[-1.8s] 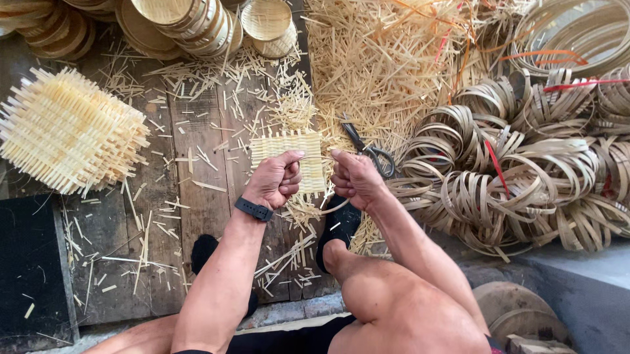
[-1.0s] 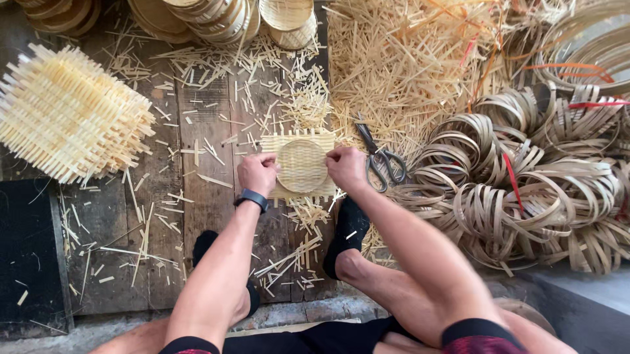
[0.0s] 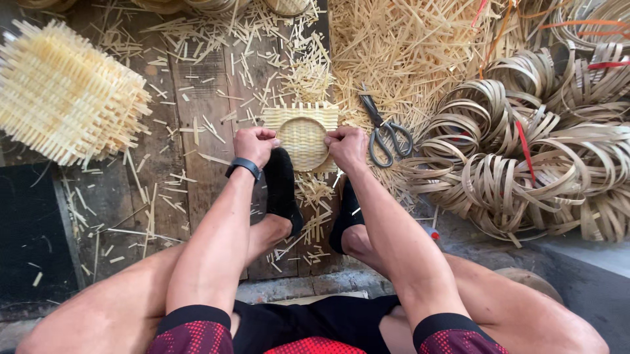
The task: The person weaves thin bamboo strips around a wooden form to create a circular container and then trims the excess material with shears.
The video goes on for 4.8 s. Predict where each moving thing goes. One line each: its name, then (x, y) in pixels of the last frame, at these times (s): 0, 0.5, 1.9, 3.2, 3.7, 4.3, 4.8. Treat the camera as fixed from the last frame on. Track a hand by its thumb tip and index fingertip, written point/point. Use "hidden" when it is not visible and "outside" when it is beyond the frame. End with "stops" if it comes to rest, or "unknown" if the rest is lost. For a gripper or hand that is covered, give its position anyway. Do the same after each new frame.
large metal shears: (381, 126) (381, 126) (381, 126) (362, 172) (358, 152) (351, 139) (357, 139)
round wooden form with block handle: hidden hidden hidden (292, 128) (304, 137) stops
woven bamboo mat: (301, 138) (301, 138) (308, 145) (296, 117) (307, 126) (315, 133) (311, 133)
thin bamboo hoop: (301, 144) (303, 146) (308, 148) (292, 128) (305, 137) (311, 142) (308, 141)
left hand: (276, 142)/(273, 134) (282, 135)/(276, 135) (307, 118)/(298, 127) (299, 131)/(279, 112) (316, 141)/(294, 129) (318, 150)/(309, 127) (305, 154)/(309, 126)
right hand: (327, 139)/(330, 134) (329, 139)/(331, 135) (329, 127)/(336, 132) (355, 185)/(371, 179) (362, 161)/(377, 158) (365, 146)/(375, 137) (372, 145)/(381, 138)

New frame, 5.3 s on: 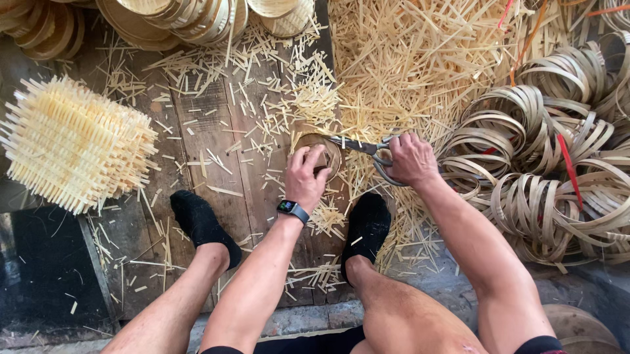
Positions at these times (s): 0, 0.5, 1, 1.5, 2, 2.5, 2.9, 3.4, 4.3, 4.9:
large metal shears: (372, 149) (367, 149) (363, 147) (359, 148) (388, 130) (395, 124) stops
round wooden form with block handle: (316, 157) (317, 160) (318, 158) (319, 161) (316, 163) (331, 176) (331, 163) (329, 171) (341, 177) (301, 173)
woven bamboo mat: (317, 154) (317, 157) hidden hidden hidden (331, 174) (330, 163) (325, 167) hidden hidden
thin bamboo hoop: (316, 157) (317, 160) (319, 158) (320, 161) (316, 163) (331, 175) (331, 163) (325, 167) hidden hidden
left hand: (326, 173)/(322, 149) (326, 168)/(315, 145) (324, 170)/(328, 150) (321, 172)/(321, 148) (298, 153)/(288, 135) (317, 161)/(312, 157) (306, 165)/(305, 166) (306, 176)/(306, 175) (117, 5)/(158, 25) (249, 153)/(247, 149)
right hand: (383, 157)/(400, 144) (373, 158)/(393, 141) (376, 160)/(393, 140) (373, 158)/(390, 142) (396, 152)/(413, 145) (347, 161)/(351, 163) (350, 175)/(349, 180) (345, 170)/(358, 164) (359, 168)/(351, 173) (323, 173)/(321, 176)

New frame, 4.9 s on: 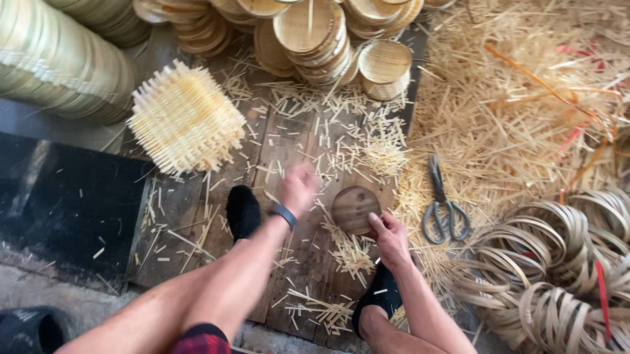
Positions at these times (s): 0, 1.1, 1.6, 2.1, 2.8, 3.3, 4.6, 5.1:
stack of woven bamboo mats: (187, 118) (273, 127) (284, 132) stops
woven bamboo mat: hidden (274, 134) (278, 138) (360, 196) (357, 199) (366, 201) stops
thin bamboo hoop: hidden hidden hidden hidden hidden hidden (408, 257) (383, 258)
left hand: (313, 179)/(312, 175) (279, 175)/(278, 165) (276, 144)/(275, 143) (358, 225)/(365, 222) (331, 199)/(329, 192) (317, 182)/(306, 170) (392, 202)/(404, 216) (369, 185)/(374, 219)
right hand: (372, 217)/(367, 219) (376, 219)/(370, 222) (378, 220)/(373, 225) (395, 210)/(386, 210) (378, 214)/(384, 219) outside (407, 225)/(413, 216) (383, 219)/(385, 211)

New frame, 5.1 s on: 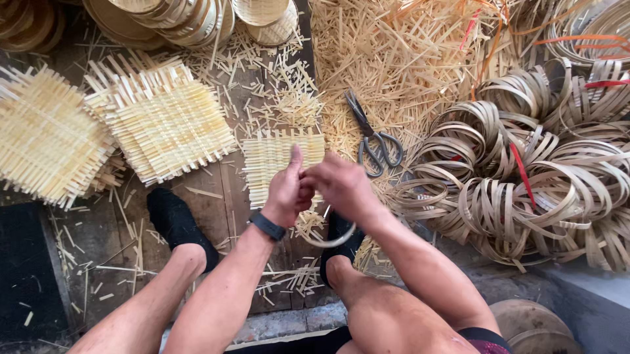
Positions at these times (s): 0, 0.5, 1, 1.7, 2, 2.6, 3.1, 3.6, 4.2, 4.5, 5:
woven bamboo mat: (282, 167) (282, 167) (282, 167) (282, 167) (282, 167) (282, 167) (282, 167) (282, 167) (319, 157) (318, 153) (309, 151)
thin bamboo hoop: (327, 215) (313, 196) (315, 194) (319, 162) (304, 166) (300, 165) (304, 159) (302, 161) (310, 160) (310, 156) (304, 152)
left hand: (290, 147)/(308, 180) (301, 155)/(301, 169) (303, 159)/(290, 171) (287, 160)/(285, 155) (280, 164)/(277, 158) (275, 161)/(272, 160) (279, 161)/(273, 155) (279, 160)/(273, 155) (310, 131)/(303, 132) (308, 126)/(301, 131) (301, 129)/(300, 127)
right hand: (315, 178)/(314, 168) (339, 160)/(334, 180) (334, 162)/(347, 183) (353, 155)/(357, 150) (330, 161)/(333, 155) (324, 159)/(329, 156) (329, 154)/(333, 148) (332, 152)/(333, 154) (309, 186)/(310, 191) (329, 134)/(335, 143) (356, 113)/(358, 128)

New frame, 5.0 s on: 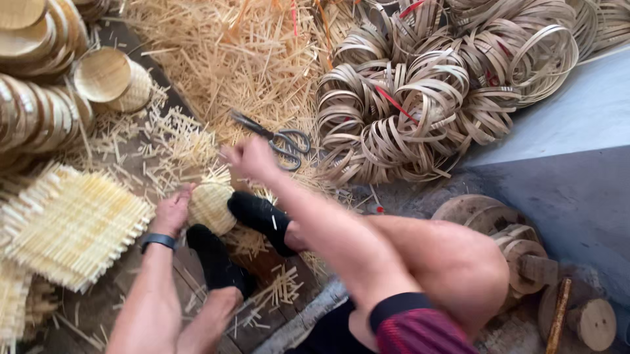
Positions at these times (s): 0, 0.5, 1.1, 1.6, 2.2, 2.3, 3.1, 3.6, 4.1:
large metal shears: (271, 137) (271, 137) (271, 154) (296, 197) (269, 181) (268, 180) (261, 181) (269, 180) (261, 183)
round wooden form with block handle: hidden (210, 206) (210, 188) (208, 204) (220, 200) (220, 200) (217, 208) (221, 213) (217, 215)
woven bamboo mat: (211, 205) (214, 201) (211, 177) (204, 197) (213, 194) (214, 195) (211, 204) (215, 208) (211, 209)
thin bamboo hoop: (211, 207) (211, 206) (210, 186) (208, 204) (220, 200) (220, 200) (217, 208) (221, 213) (217, 215)
left hand: (194, 190)/(194, 188) (231, 229)/(230, 219) (228, 201)/(203, 186) (222, 202)/(194, 199) (234, 205)/(209, 192) (232, 205)/(208, 190) (230, 212)/(207, 199) (228, 221)/(217, 202) (232, 214)/(207, 202)
right hand: (225, 152)/(237, 163) (287, 175)/(292, 173) (293, 169)/(292, 156) (291, 214)/(305, 197) (278, 188)/(287, 170) (282, 181)/(286, 167) (276, 179)/(283, 165) (280, 179)/(289, 166) (270, 185)/(281, 168)

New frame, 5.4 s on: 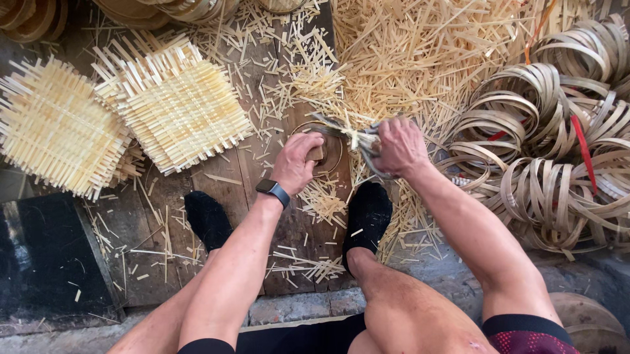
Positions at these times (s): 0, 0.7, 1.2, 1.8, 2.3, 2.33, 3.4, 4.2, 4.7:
large metal shears: (356, 137) (396, 111) stops
round wooden form with block handle: (315, 149) (326, 163) (326, 152) (328, 163) (346, 165) (350, 164) (318, 168) hidden hidden
woven bamboo mat: hidden (326, 160) (326, 152) (325, 154) (278, 117) (263, 88) hidden hidden hidden
thin bamboo hoop: (316, 149) (326, 160) (326, 152) (325, 154) (278, 117) (263, 88) hidden hidden hidden
woven bamboo mat: hidden hidden hidden (172, 116) (172, 116) (172, 116) (172, 119) (315, 161) (302, 149)
left hand: (310, 162)/(319, 142) (311, 149)/(309, 139) (301, 157)/(311, 156) (321, 161)/(314, 150) (249, 83)/(248, 85) (221, 64)/(223, 66) (135, 122)/(137, 126) (287, 166)/(278, 154) (278, 156)/(274, 154)
right hand: (374, 146)/(389, 132) (349, 151)/(354, 142) (349, 157)/(349, 163) (334, 163)/(342, 159) (365, 160)/(350, 156) (367, 160)/(350, 155) (337, 167)/(342, 155) (334, 161)/(338, 151) (327, 153)/(336, 151)

